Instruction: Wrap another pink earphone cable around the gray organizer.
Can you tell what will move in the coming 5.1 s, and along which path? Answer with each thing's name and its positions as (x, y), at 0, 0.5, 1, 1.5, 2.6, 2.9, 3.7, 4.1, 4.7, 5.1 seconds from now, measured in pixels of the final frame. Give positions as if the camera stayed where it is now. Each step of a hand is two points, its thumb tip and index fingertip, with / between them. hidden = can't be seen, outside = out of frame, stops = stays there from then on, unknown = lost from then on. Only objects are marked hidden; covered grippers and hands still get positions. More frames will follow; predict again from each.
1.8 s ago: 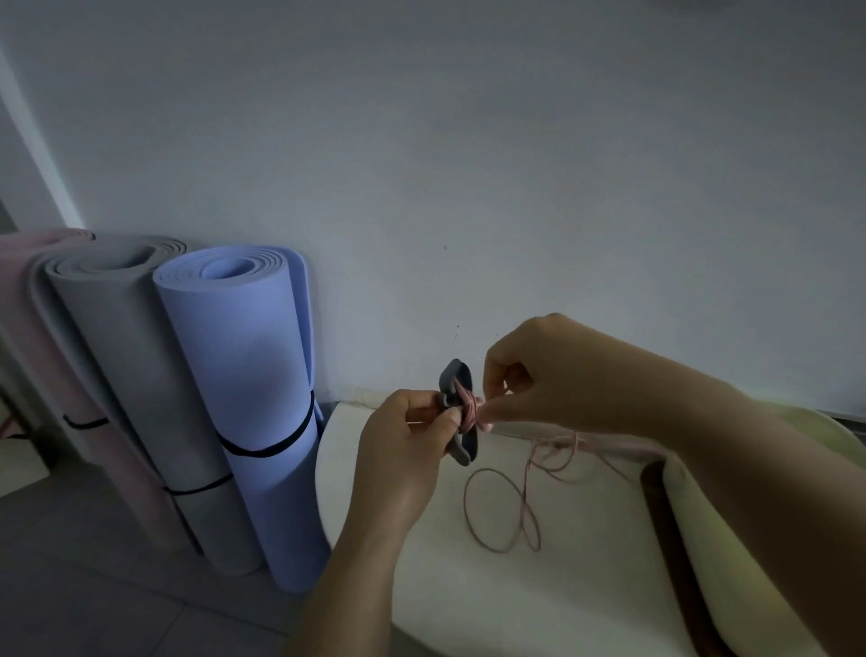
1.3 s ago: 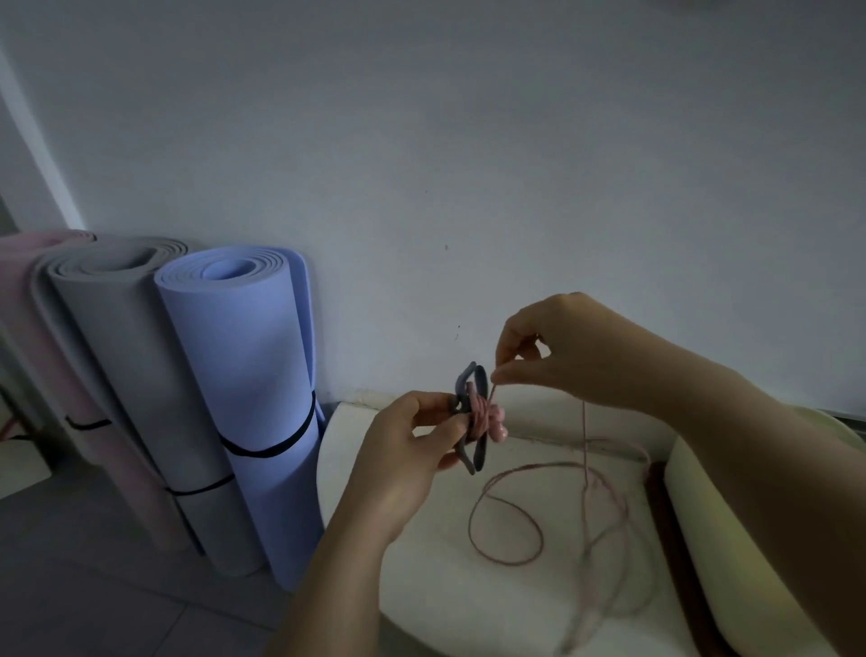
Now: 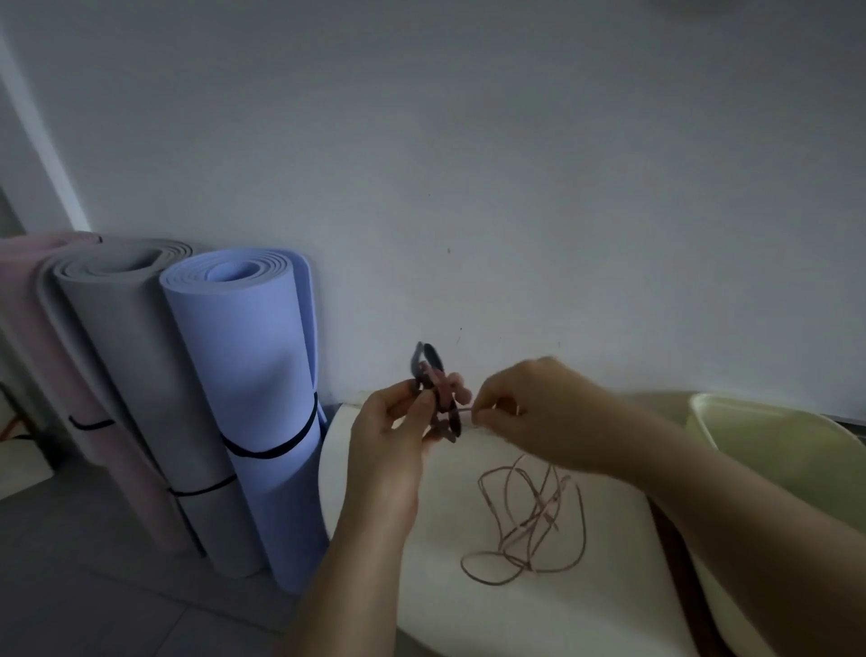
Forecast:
gray cable organizer: (434, 390) (501, 441) (441, 374) (349, 351) (249, 358) (205, 367) (307, 351) (398, 371) (451, 406) (393, 370)
pink earphone cable: (528, 501) (569, 390) (500, 509) (493, 466) (488, 452) (480, 453) (474, 494) (492, 485) (509, 457) (483, 494)
left hand: (431, 389)/(442, 379) (485, 432)/(497, 425) (435, 377)/(462, 358) (349, 353)/(363, 326) (249, 354)/(255, 332) (192, 376)/(198, 329) (308, 357)/(318, 334) (385, 373)/(393, 362) (445, 404)/(454, 389) (392, 374)/(415, 351)
right hand: (468, 400)/(467, 417) (514, 381)/(525, 369) (456, 427)/(470, 461) (489, 417)/(492, 440) (532, 429)/(538, 452) (550, 440)/(544, 438) (367, 409)/(362, 422) (402, 348)/(425, 374) (442, 333)/(485, 375) (423, 387)/(430, 431)

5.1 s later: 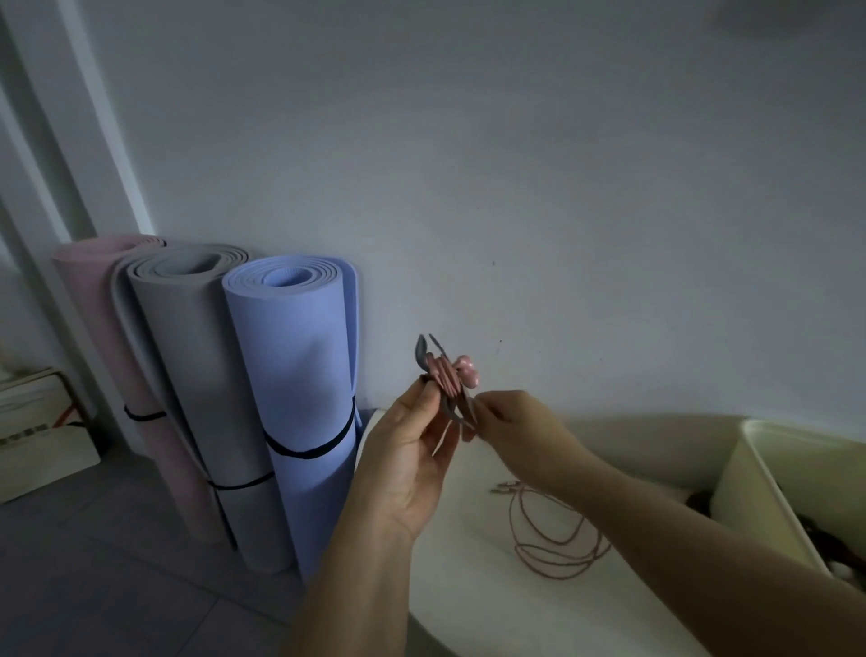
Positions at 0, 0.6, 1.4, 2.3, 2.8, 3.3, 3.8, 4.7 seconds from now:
gray cable organizer: (444, 379) (472, 400) (469, 385) (430, 381) (473, 419) (484, 418) (447, 374) (464, 395)
pink earphone cable: (530, 508) (522, 482) (526, 482) (554, 503) (547, 452) (557, 471) (512, 491) (555, 429)
left hand: (444, 383)/(465, 361) (459, 400)/(465, 388) (465, 386)/(493, 367) (423, 384)/(433, 372) (459, 410)/(469, 400) (468, 409)/(483, 399) (447, 379)/(475, 364) (455, 398)/(471, 380)
right hand: (469, 398)/(475, 441) (485, 390)/(497, 390) (473, 389)/(490, 426) (469, 371)/(461, 377) (507, 359)/(500, 357) (506, 362)/(500, 364) (474, 415)/(469, 446) (505, 341)/(496, 346)

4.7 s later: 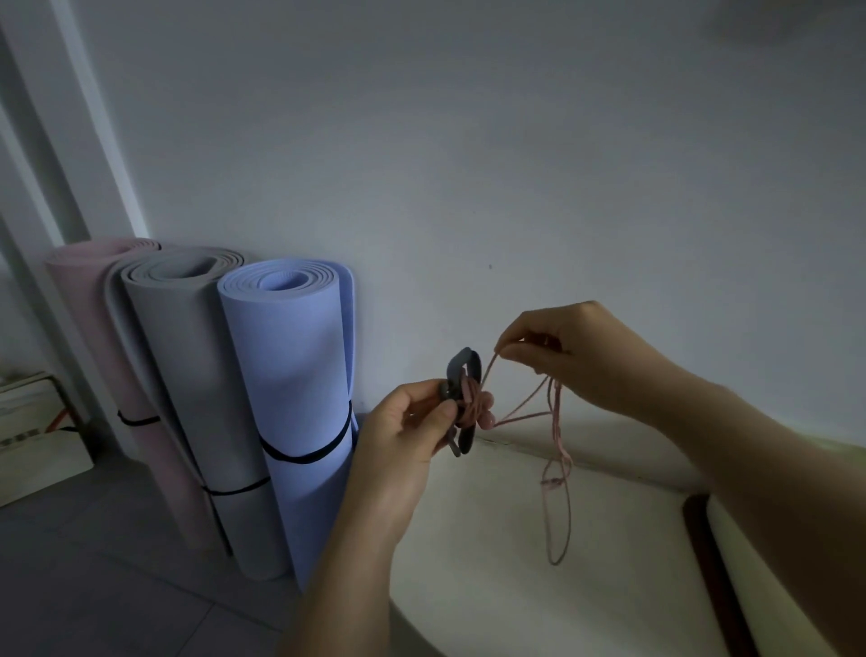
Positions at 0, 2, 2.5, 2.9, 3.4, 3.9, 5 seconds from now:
gray cable organizer: (461, 400) (244, 389) (290, 382) (325, 377) (366, 370) (361, 370) (418, 390)
pink earphone cable: (552, 433) (492, 447) (490, 443) (490, 441) (441, 476) (496, 510) (510, 510)
left hand: (452, 402)/(469, 385) (249, 396)/(255, 375) unknown
right hand: (502, 345)/(494, 350) (586, 459)/(562, 449) unknown

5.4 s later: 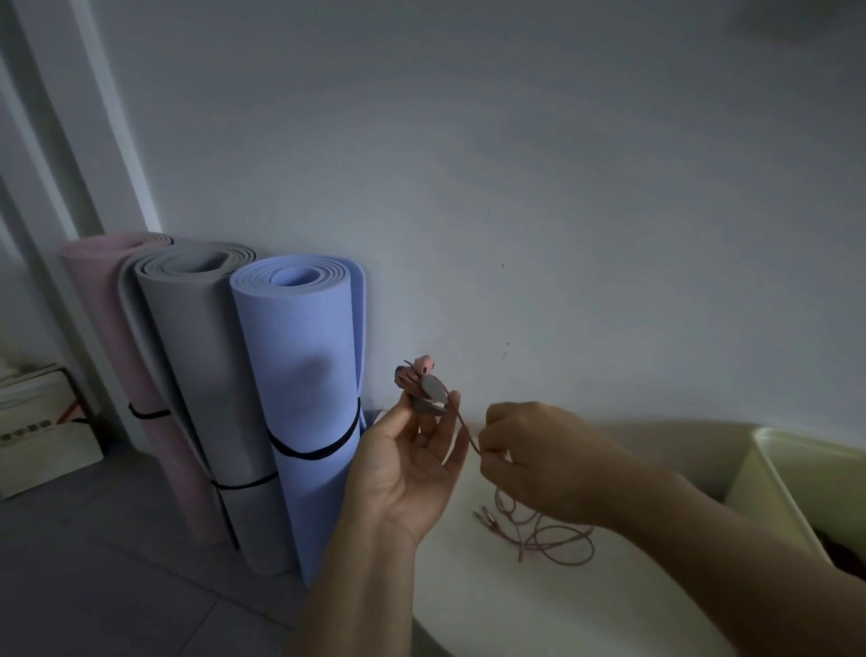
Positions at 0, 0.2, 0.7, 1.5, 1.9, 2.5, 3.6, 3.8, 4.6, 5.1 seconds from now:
gray cable organizer: (424, 387) (422, 386) (441, 390) (472, 392) (502, 413) (532, 436) (474, 400) (499, 412) (503, 389) (390, 366)
pink earphone cable: (514, 504) (510, 509) (521, 504) (536, 479) (554, 453) (554, 468) (545, 455) (583, 461) (513, 429) (470, 398)
left hand: (431, 386)/(440, 370) (429, 387)/(443, 381) (442, 387)/(460, 370) (461, 392)/(458, 384) (486, 410)/(497, 393) (505, 440)/(518, 421) (469, 405)/(465, 396) (483, 416)/(489, 408) (503, 395)/(529, 384) (386, 376)/(394, 344)
right hand: (477, 443)/(502, 470) (473, 455)/(495, 479) (470, 427)/(504, 458) (487, 380)/(515, 408) (517, 364)/(528, 371) (536, 387)/(551, 411) (488, 395)/(508, 403) (510, 393)/(533, 386) (483, 369)/(488, 415) (497, 389)/(473, 411)

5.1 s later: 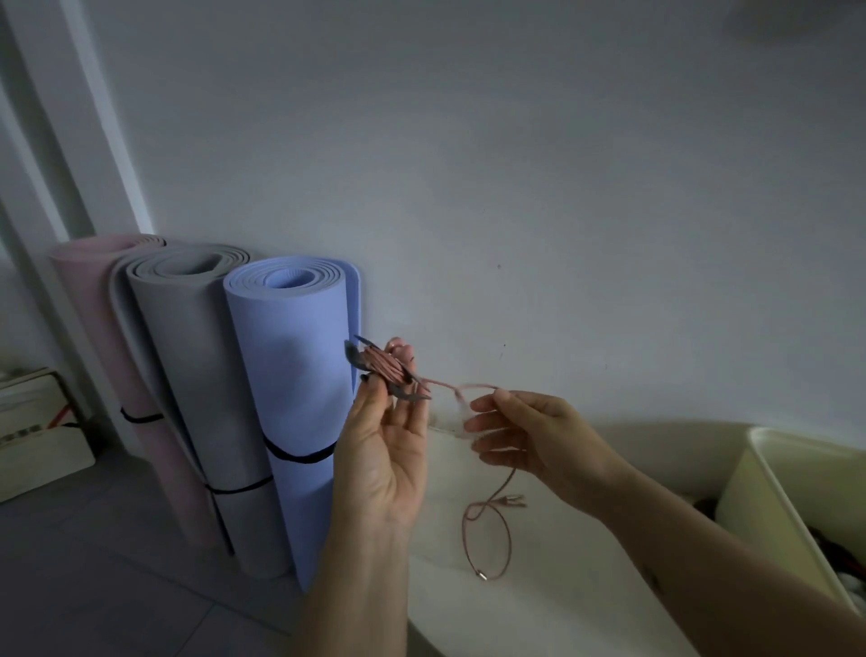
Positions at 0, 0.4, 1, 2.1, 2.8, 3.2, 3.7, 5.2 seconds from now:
gray cable organizer: (386, 368) (340, 370) (398, 364) (443, 376) (466, 398) (506, 413) (452, 373) (509, 425)
pink earphone cable: (467, 400) (480, 391) (453, 487) (496, 490) (537, 447) (558, 432) (497, 478) (558, 445)
left hand: (382, 378)/(390, 346) (331, 373)/(341, 348) (392, 368)/(407, 352) (444, 389)/(464, 374) (457, 401)/(463, 387) (488, 416)/(495, 398) (450, 380)/(465, 356) (487, 425)/(494, 409)
right hand: (493, 391)/(470, 413) (557, 404)/(550, 405) (429, 416)/(406, 401) (459, 397)/(477, 421) (493, 344)/(489, 348) (509, 331)/(498, 340) (479, 397)/(483, 434) (505, 389)/(541, 373)

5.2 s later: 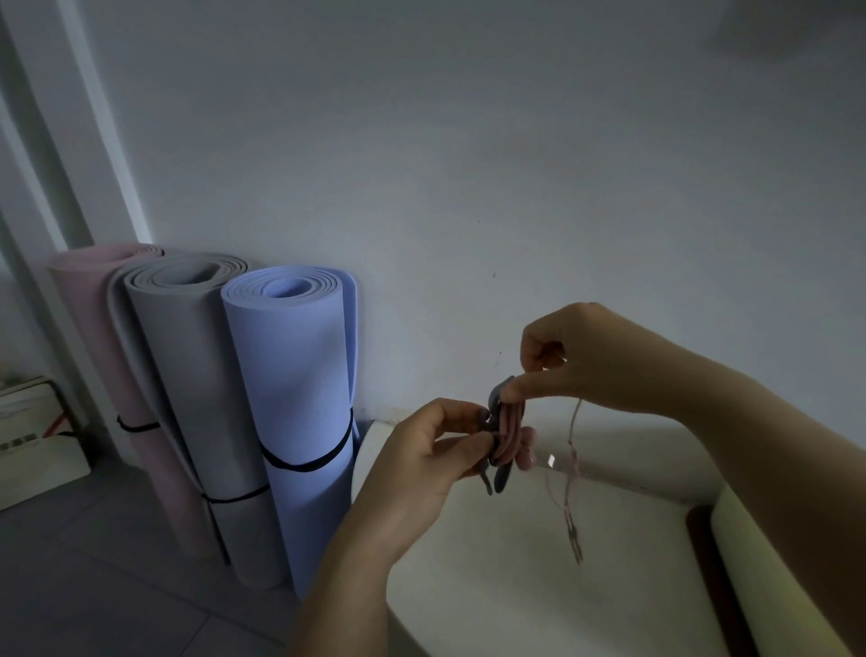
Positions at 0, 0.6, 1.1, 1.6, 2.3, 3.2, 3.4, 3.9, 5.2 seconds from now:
gray cable organizer: (503, 433) (473, 391) (409, 384) (430, 390) (499, 430) (469, 402) (430, 391) (430, 401) (415, 430)
pink earphone cable: (552, 454) (489, 420) (448, 431) (438, 394) (523, 430) (481, 425) (444, 400) (435, 401) (475, 422)
left hand: (482, 433)/(489, 418) (475, 397)/(499, 380) (407, 388)/(421, 369) (427, 392)/(445, 376) (481, 421)/(493, 412) (460, 402)/(480, 389) (426, 396)/(445, 382) (425, 402)/(441, 388) (395, 421)/(401, 421)
right hand: (498, 398)/(535, 383) (462, 424)/(479, 455) (454, 425)/(451, 438) (459, 404)/(465, 423) (521, 363)/(531, 364) (461, 409)/(457, 430) (452, 440)/(439, 454) (482, 427)/(460, 435) (558, 331)/(534, 334)

